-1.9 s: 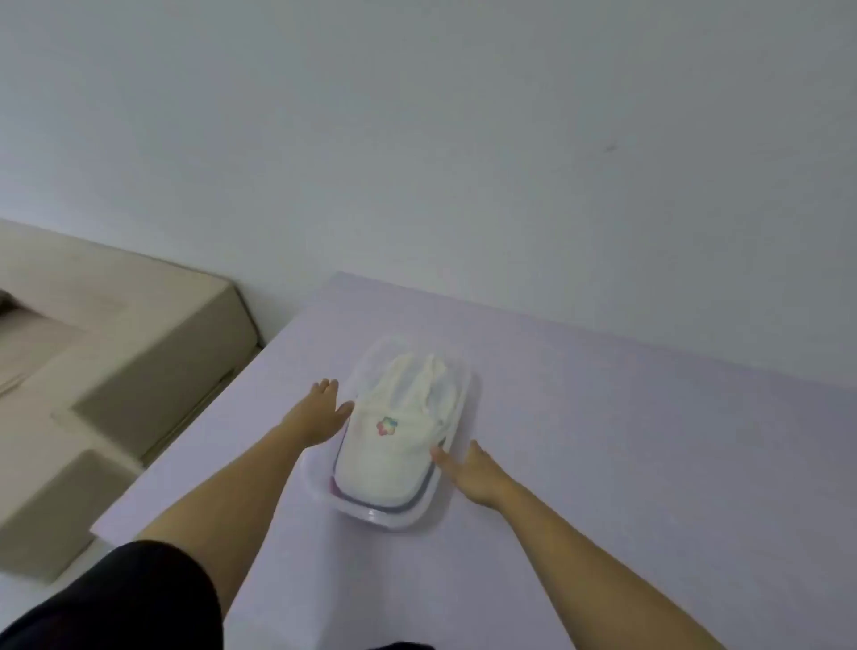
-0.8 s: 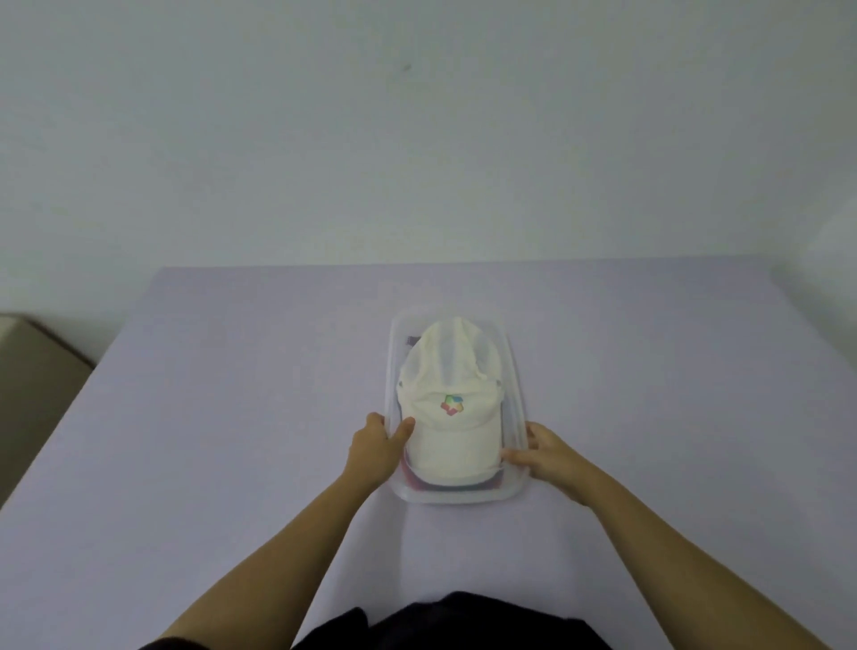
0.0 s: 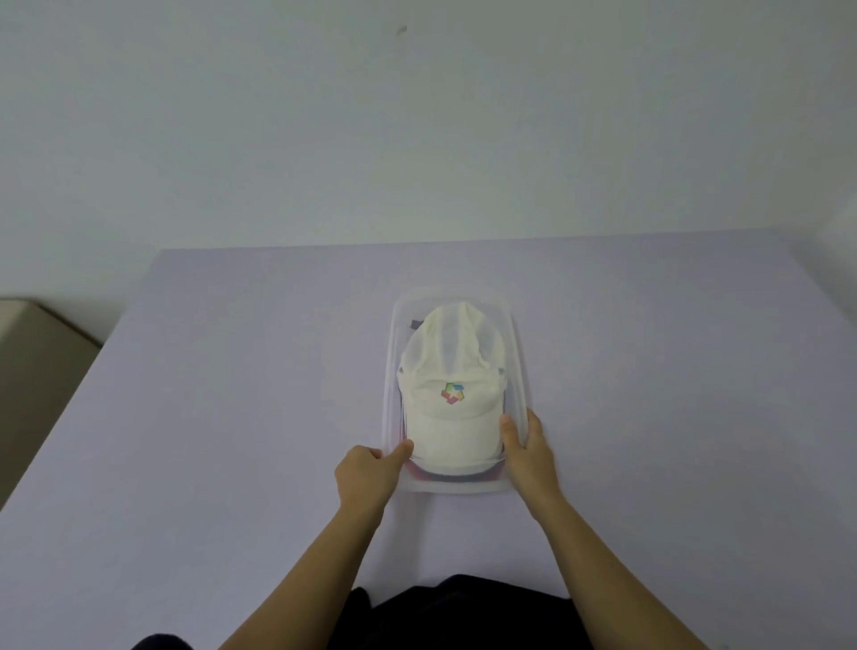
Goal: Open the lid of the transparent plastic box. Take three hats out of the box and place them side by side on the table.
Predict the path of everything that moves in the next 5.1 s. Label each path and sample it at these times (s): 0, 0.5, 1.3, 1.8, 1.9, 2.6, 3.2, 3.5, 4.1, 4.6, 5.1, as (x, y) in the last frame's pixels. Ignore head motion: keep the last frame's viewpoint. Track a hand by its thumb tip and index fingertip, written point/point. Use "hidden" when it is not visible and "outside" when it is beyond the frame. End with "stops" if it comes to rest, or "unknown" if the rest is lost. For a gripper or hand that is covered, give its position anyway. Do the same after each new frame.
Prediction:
transparent plastic lid: (455, 390) (456, 386) (308, 356) (329, 397) stops
white cap with colorful logo: (453, 389) (453, 389) (453, 389) (453, 389) (453, 389) (453, 389) (488, 310) (570, 312) stops
dark gray cap with maroon brim: hidden hidden hidden hidden hidden hidden (448, 412) (448, 412) (448, 412) (450, 391) (499, 364)
left hand: (410, 440)/(378, 469) (410, 433)/(387, 459) (221, 412)/(228, 396) (290, 447)/(262, 425) (298, 447)/(265, 427) (370, 382)/(341, 359) (396, 385)/(373, 369) (397, 386)/(373, 370) (397, 385)/(375, 370) (407, 371)/(405, 358) (441, 316)/(451, 326)
right hand: (507, 415)/(524, 406) (509, 411)/(523, 405) (517, 436)/(529, 404) (514, 435)/(526, 401) (514, 434)/(527, 401) (486, 393)/(497, 368) (547, 285)/(545, 281) (613, 285)/(610, 282) (520, 300)/(520, 293) (464, 337)/(459, 343) (527, 291)/(544, 278)

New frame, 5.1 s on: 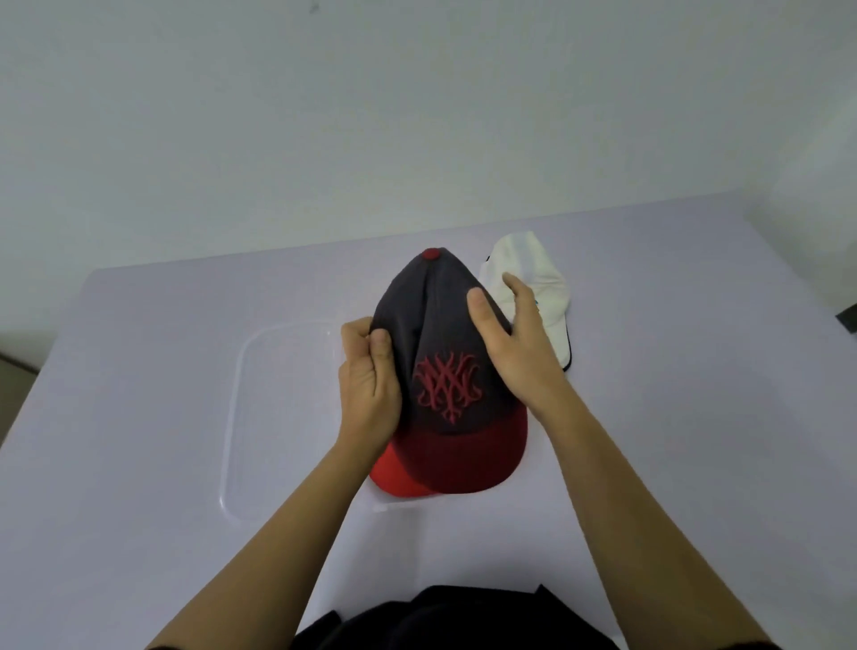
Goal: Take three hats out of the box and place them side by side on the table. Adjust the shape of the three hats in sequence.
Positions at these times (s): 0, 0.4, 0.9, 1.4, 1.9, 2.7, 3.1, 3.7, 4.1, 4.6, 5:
dark gray cap with maroon brim: (447, 373) (588, 426) (564, 432) (586, 427) (586, 427) (586, 427) (586, 427) (586, 433) (579, 437) (574, 445) (569, 431)
red cap with black patch: (394, 477) (394, 477) (394, 477) (422, 396) (473, 332) (675, 321) (644, 313) (633, 313) stops
left hand: (377, 332)/(388, 341) (555, 370)/(547, 366) (520, 375)/(520, 355) (408, 356)/(375, 347) (419, 265)/(431, 269) (597, 395)/(569, 363) (594, 392)/(566, 362) (564, 437)/(547, 403) (585, 501)/(563, 435) (594, 524)/(569, 438) (558, 481)/(547, 426)
right hand: (464, 297)/(487, 277) (604, 372)/(604, 366) (579, 399)/(603, 379) (435, 389)/(449, 359) (490, 347)/(504, 326) (708, 326)/(703, 321) (671, 314)/(683, 309) (618, 518)/(607, 439) (589, 506)/(612, 440) (596, 508)/(607, 444) (595, 489)/(606, 428)

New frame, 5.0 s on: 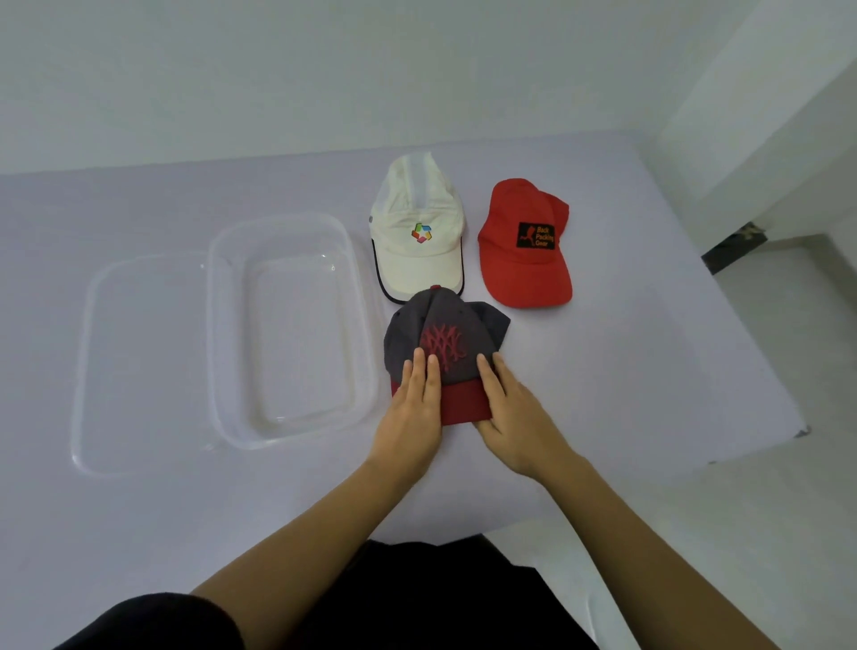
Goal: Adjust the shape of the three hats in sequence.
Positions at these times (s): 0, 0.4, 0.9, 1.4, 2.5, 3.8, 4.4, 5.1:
dark gray cap with maroon brim: (443, 354) (442, 349) (445, 320) (469, 303) (484, 292) (486, 329) (473, 364) (456, 357)
left hand: (436, 403)/(427, 351) (451, 404)/(424, 345) (459, 375)/(437, 307) (434, 368)/(413, 308) (461, 359)/(449, 286) (435, 253)/(451, 265) (445, 280)/(463, 283) (470, 268)/(457, 244)
right hand: (468, 407)/(482, 351) (498, 401)/(501, 350) (464, 358)/(474, 318) (519, 348)/(519, 283) (496, 340)/(522, 266) (507, 393)/(502, 340) (492, 298)/(475, 294) (541, 291)/(529, 261)

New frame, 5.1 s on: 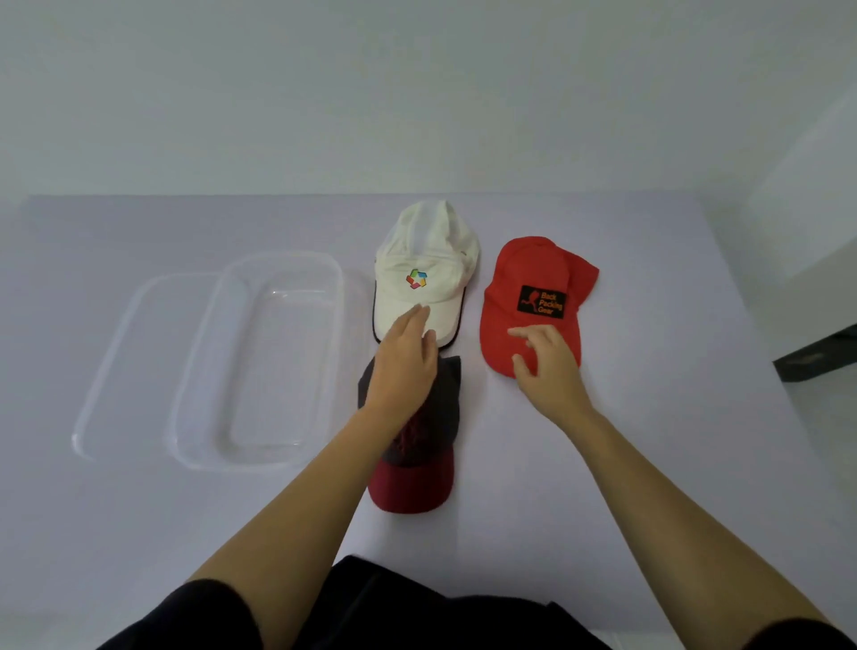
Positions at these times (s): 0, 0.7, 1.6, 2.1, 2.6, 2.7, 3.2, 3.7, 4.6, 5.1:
red cap with black patch: (536, 304) (541, 309) (564, 318) (568, 296) (571, 299) (569, 302) (524, 366) (574, 407) (532, 438) (532, 438)
left hand: (434, 331)/(429, 303) (528, 367)/(516, 319) (550, 369)/(537, 323) (558, 368)/(517, 293) (552, 384)/(515, 305) (530, 399)/(510, 296) (507, 289)/(520, 299) (557, 329)/(564, 323) (497, 338)/(495, 312) (387, 303)/(408, 286)
right hand: (528, 365)/(520, 330) (562, 377)/(566, 335) (566, 367)/(582, 330) (579, 373)/(621, 307) (576, 382)/(584, 316) (594, 389)/(580, 330) (573, 462)/(543, 396) (612, 362)/(599, 314) (552, 350)/(560, 316) (465, 322)/(435, 299)

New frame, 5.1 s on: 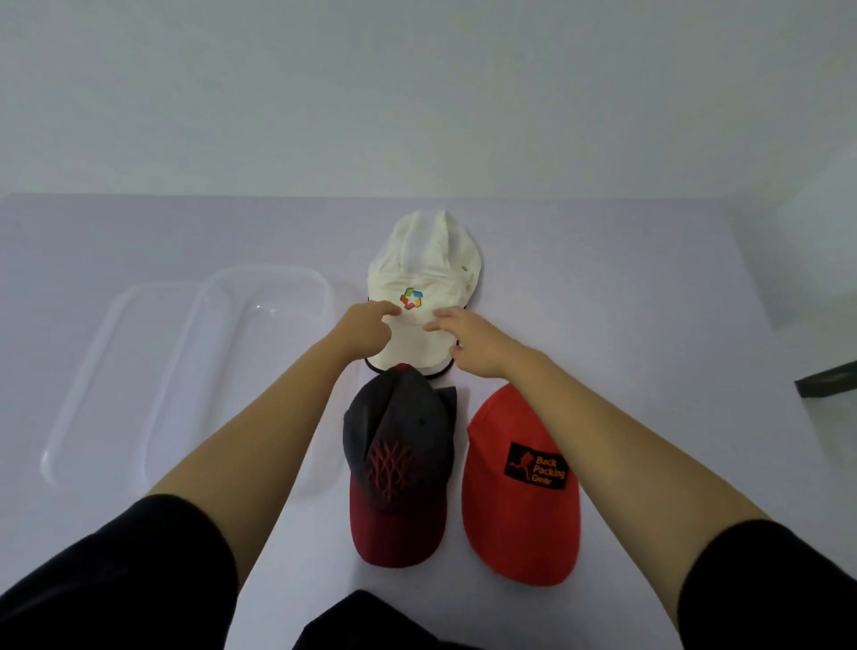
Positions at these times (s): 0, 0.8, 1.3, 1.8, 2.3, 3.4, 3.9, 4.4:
white cap with colorful logo: (420, 291) (395, 233) (416, 208) (411, 232) (390, 214) (376, 264) (373, 320) (323, 443)
left hand: (372, 325)/(397, 305) (402, 309)/(404, 263) (421, 286)/(406, 225) (425, 285)/(414, 225) (398, 291)/(379, 227) (405, 320)/(380, 231) (423, 363)/(397, 242) (401, 199)/(409, 246)
right hand: (456, 348)/(425, 321) (453, 311)/(453, 252) (468, 271)/(475, 212) (453, 289)/(452, 218) (438, 307)/(454, 221) (450, 323)/(475, 230) (477, 343)/(449, 270) (452, 376)/(409, 322)

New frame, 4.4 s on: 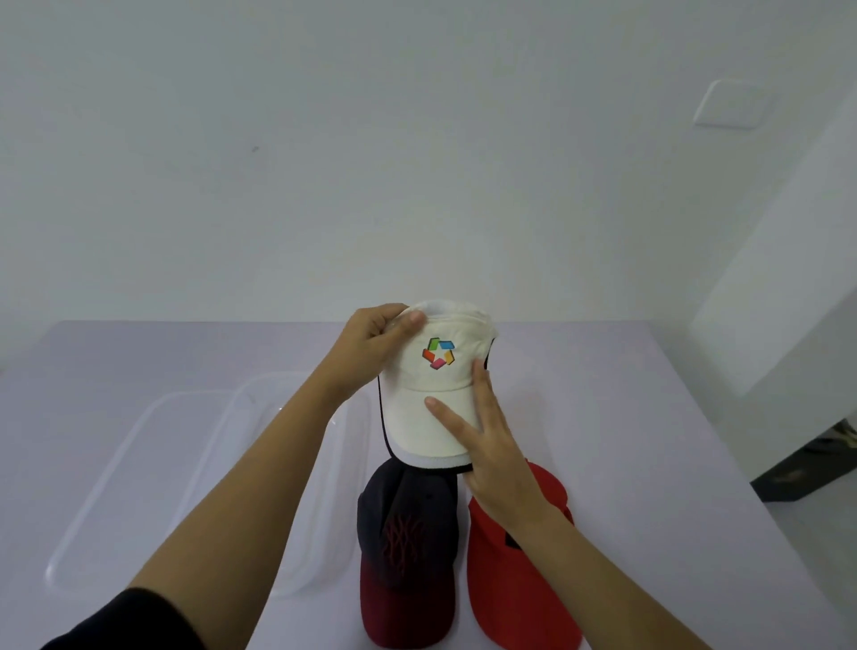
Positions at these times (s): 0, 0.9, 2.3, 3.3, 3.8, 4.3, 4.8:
white cap with colorful logo: (434, 379) (447, 397) (440, 402) (439, 405) (427, 410) (441, 383) (433, 407)
left hand: (423, 313)/(427, 342) (417, 327)/(414, 338) (448, 340)/(447, 340) (472, 348)/(432, 356) (479, 324)/(437, 354) (424, 313)/(429, 336) (416, 340)/(423, 352)
right hand: (454, 442)/(428, 390) (466, 393)/(463, 364) (459, 409)/(440, 389) (444, 408)/(439, 389) (427, 414)/(425, 396) (468, 389)/(438, 371) (461, 406)/(439, 400)

